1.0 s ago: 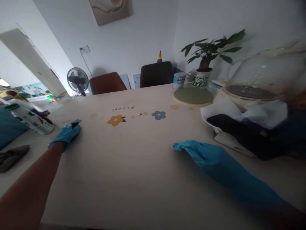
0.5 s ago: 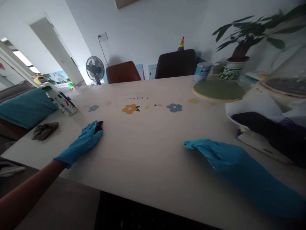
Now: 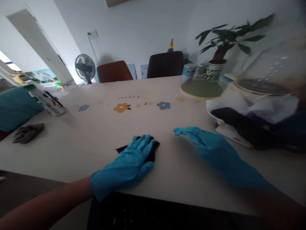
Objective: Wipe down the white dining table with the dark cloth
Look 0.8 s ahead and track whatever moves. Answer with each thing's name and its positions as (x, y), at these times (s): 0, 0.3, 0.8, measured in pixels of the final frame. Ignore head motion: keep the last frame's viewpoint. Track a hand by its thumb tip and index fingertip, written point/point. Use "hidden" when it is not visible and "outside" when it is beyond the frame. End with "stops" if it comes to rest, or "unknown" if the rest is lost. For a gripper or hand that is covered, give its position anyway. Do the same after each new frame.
black wiping cloth: (145, 149) (185, 159) (178, 120)
left hand: (153, 164)/(155, 141) (197, 181)/(200, 154) (180, 125)/(185, 118)

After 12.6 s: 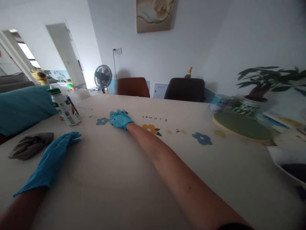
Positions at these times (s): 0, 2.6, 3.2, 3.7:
black wiping cloth: (119, 117) hidden (142, 196) (207, 199)
left hand: (69, 139)/(75, 137) (62, 133)/(66, 127) (58, 135)/(64, 128) (61, 136)/(67, 129)

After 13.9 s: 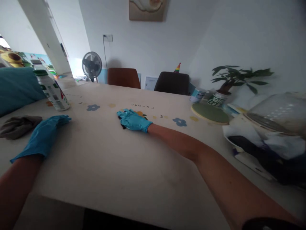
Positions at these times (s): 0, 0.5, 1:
black wiping cloth: (125, 120) (119, 155) (124, 177)
right hand: (121, 122)/(117, 117) (117, 167)/(100, 159) (126, 194)/(115, 204)

